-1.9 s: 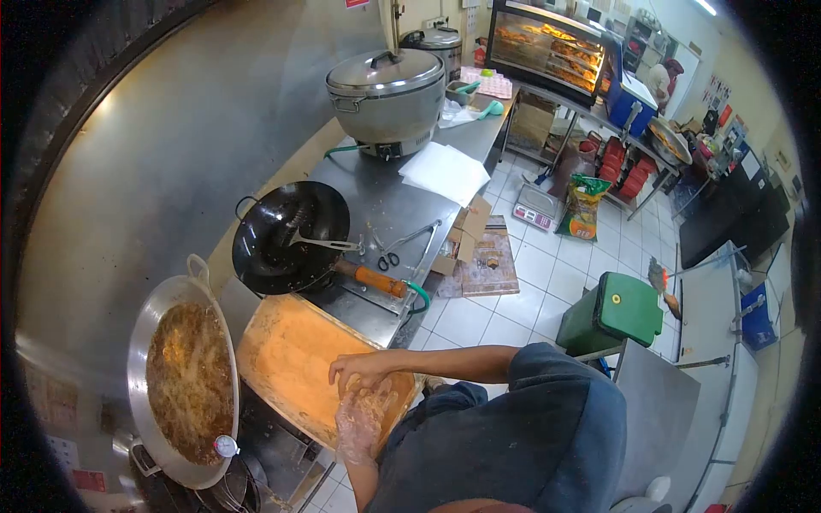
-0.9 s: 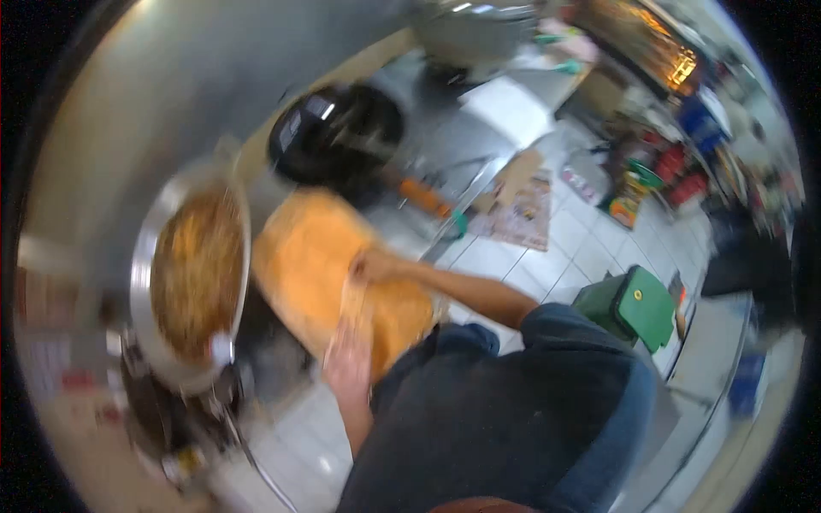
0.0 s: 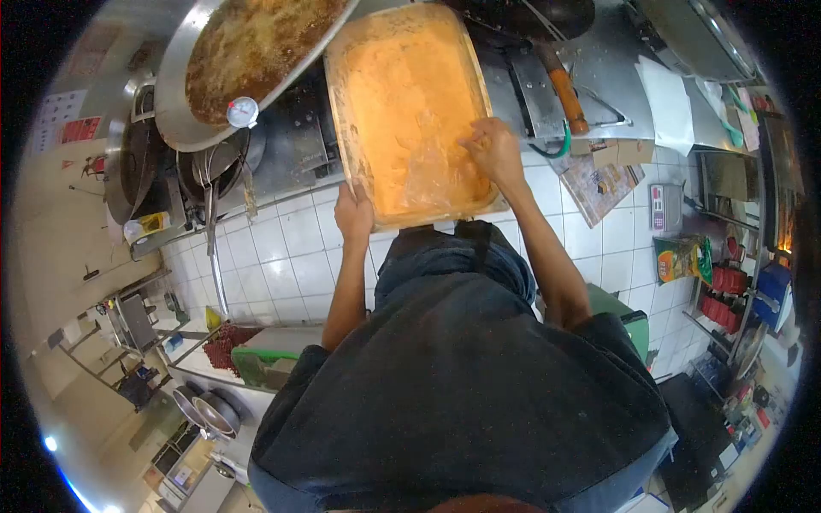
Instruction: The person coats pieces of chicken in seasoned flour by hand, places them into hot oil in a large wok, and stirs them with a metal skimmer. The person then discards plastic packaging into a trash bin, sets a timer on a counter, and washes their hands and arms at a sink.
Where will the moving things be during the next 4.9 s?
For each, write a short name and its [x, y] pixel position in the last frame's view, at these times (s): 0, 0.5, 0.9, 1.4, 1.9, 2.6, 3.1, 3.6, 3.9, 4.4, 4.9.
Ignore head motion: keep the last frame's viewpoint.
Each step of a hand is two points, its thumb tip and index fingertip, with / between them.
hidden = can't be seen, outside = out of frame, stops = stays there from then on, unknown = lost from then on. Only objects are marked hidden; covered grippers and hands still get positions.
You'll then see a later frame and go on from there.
rectangular tub of orange seasoned flour: [410, 115] [417, 133] [423, 143] [431, 152] [453, 163] [414, 255] [452, 309] [458, 354] [456, 357] hidden hidden
left hand: [356, 181]/[354, 189] [373, 210]/[374, 216] [380, 229]/[381, 233] [396, 242]/[398, 246] [429, 267]/[430, 269] [449, 355]/[458, 351] [498, 333]/[504, 324] [491, 361]/[497, 360] [485, 370]/[491, 367] [390, 346]/[393, 331] [314, 374]/[317, 370]
right hand: [465, 141]/[474, 135] [473, 152]/[479, 147] [462, 171]/[470, 162] [476, 165]/[489, 142] [514, 163]/[526, 143] [458, 244]/[449, 220] [437, 300]/[419, 292] [426, 361]/[413, 360] [426, 296]/[423, 289] [350, 376]/[349, 379] [285, 378]/[299, 384]

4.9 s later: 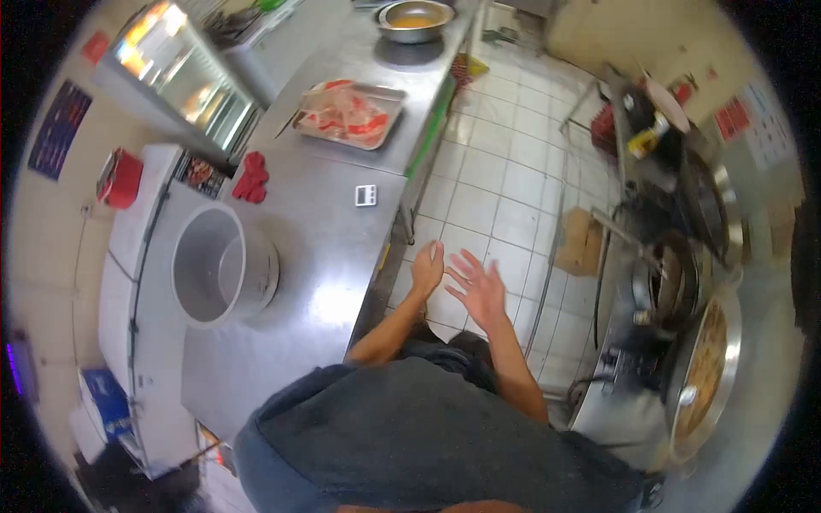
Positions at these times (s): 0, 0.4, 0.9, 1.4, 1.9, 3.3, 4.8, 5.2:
clear and red plastic packaging: [344, 112] [344, 112] [344, 112] [344, 112] [344, 112] [341, 94] [295, 152] [263, 367]
left hand: [445, 251]/[439, 247] [333, 107]/[307, 118] [361, 191]/[350, 201] [362, 195]/[354, 209] [367, 195]/[370, 204] [418, 291]/[421, 295] [499, 370]/[501, 371] [396, 463]/[400, 464]
right hand: [492, 259]/[462, 253] [475, 203]/[475, 202] [364, 145]/[363, 142] [347, 73]/[346, 71] [367, 89]/[366, 89] [333, 61]/[335, 64] [248, 133]/[249, 137] [218, 371]/[223, 374]

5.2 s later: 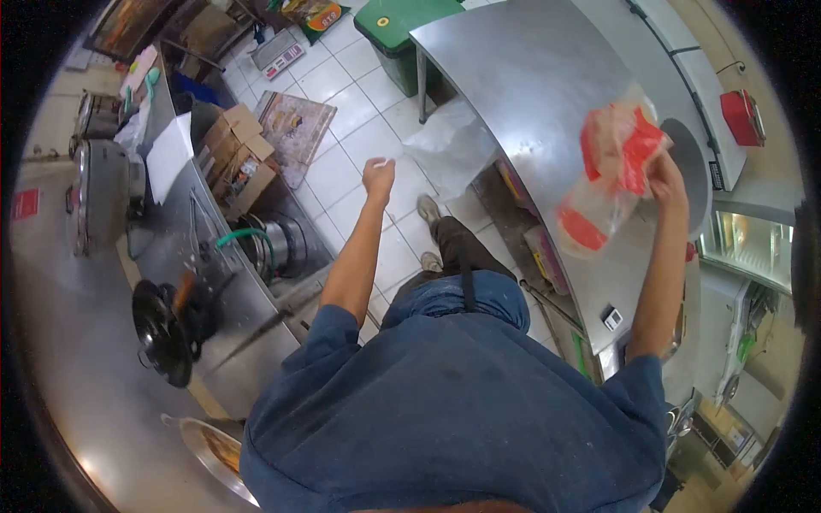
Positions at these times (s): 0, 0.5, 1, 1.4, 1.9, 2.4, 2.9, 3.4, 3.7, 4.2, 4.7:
clear and red plastic packaging: [611, 167] [445, 16] outside outside outside outside hidden hidden hidden hidden hidden
green trash bin lid: [404, 19] [404, 19] [411, 20] [415, 17] outside [441, 18] [405, 30] stops
left hand: [391, 163]/[382, 163] [333, 56]/[329, 67] outside/[363, 1] outside outside outside outside/[403, 6] unknown
right hand: [647, 136]/[636, 129] outside outside outside outside [379, 15]/[389, 19] [369, 162]/[365, 204] [174, 351]/[175, 378] [330, 325]/[331, 336] outside [373, 399]/[371, 392]

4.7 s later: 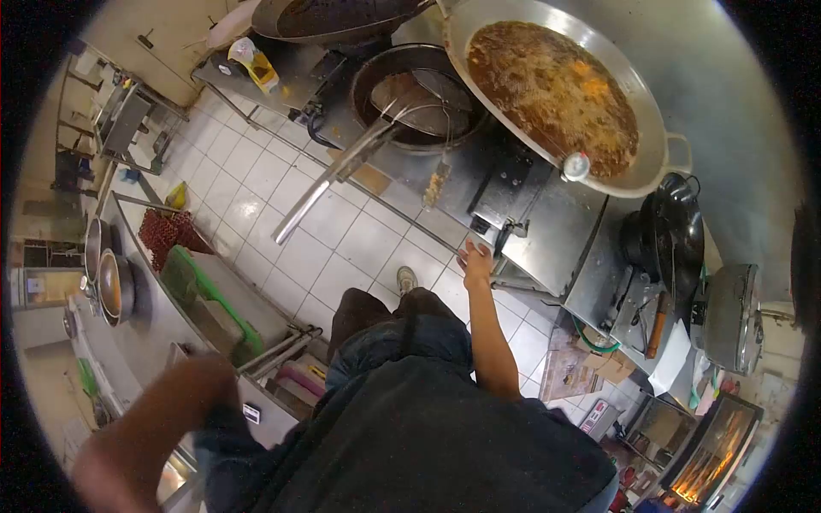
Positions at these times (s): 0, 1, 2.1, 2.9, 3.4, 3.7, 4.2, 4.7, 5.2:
long-handled metal spatula: hidden [385, 141] [385, 141] [385, 141] [385, 141] [386, 139] [379, 141] [366, 157] [373, 155]
large mesh strainer with thick steel handle: [375, 136] [375, 136] [375, 136] [375, 136] [375, 136] [371, 132] [354, 91] [360, 89] [360, 86]
black gas stove valve handle: [516, 230] [491, 233] [496, 238] [490, 234] [508, 230] [520, 228] stops
right hand: [470, 239]/[473, 242] [492, 239]/[495, 239] [493, 238]/[497, 238] [485, 234]/[488, 233] [408, 162]/[423, 164] [348, 152]/[374, 158] [353, 171]/[355, 173] [344, 189]/[342, 189] [345, 197]/[356, 197]

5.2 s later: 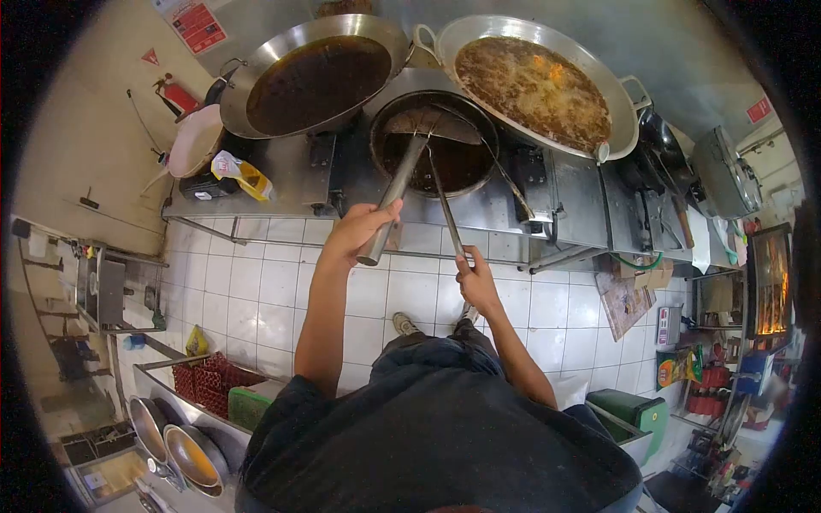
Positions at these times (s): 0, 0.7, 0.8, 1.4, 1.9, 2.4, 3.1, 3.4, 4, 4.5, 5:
long-handled metal spatula: [446, 212] [529, 221] [536, 204] [661, 125] [637, 138] [582, 106] [585, 62] [658, 99] [635, 134] [578, 94] [590, 61]
large mesh strainer with thick steel handle: [413, 154] [402, 187] stops
left hand: [398, 201]/[396, 222] [366, 254]/[370, 271] [372, 262]/[369, 273] [550, 304]/[545, 290] [485, 300]/[473, 293] [448, 336]/[441, 339] [434, 363]/[436, 366] [439, 343]/[436, 346] [438, 343]/[434, 346] [441, 347]/[440, 348] [443, 357]/[441, 361]
right hand: [458, 257]/[460, 252] [589, 281]/[587, 259] [605, 268]/[600, 243] [707, 163]/[705, 147] [673, 153]/[671, 152] [612, 122]/[610, 120] [631, 78]/[624, 69] [704, 123]/[698, 112] [671, 152]/[667, 149] [604, 107]/[600, 101] [625, 82]/[622, 74]

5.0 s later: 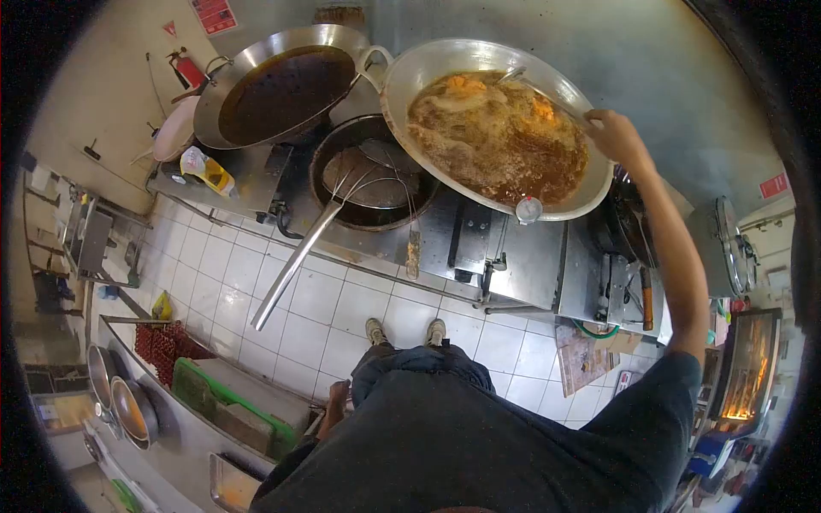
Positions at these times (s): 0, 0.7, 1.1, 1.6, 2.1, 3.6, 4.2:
long-handled metal spatula: [554, 100] [603, 185] [558, 136] [535, 116] [502, 123] [417, 228] hidden
left hand: [349, 380]/[349, 383] [344, 357]/[346, 359] [349, 374]/[349, 376] [348, 379]/[348, 380] [328, 358]/[331, 361] [266, 399]/[266, 400] [130, 310]/[130, 305]
right hand: [589, 129]/[590, 118] [640, 210]/[641, 202] [585, 162]/[585, 153] [569, 141]/[571, 133] [567, 194]/[564, 193] [459, 278]/[467, 272] [264, 304]/[273, 304]

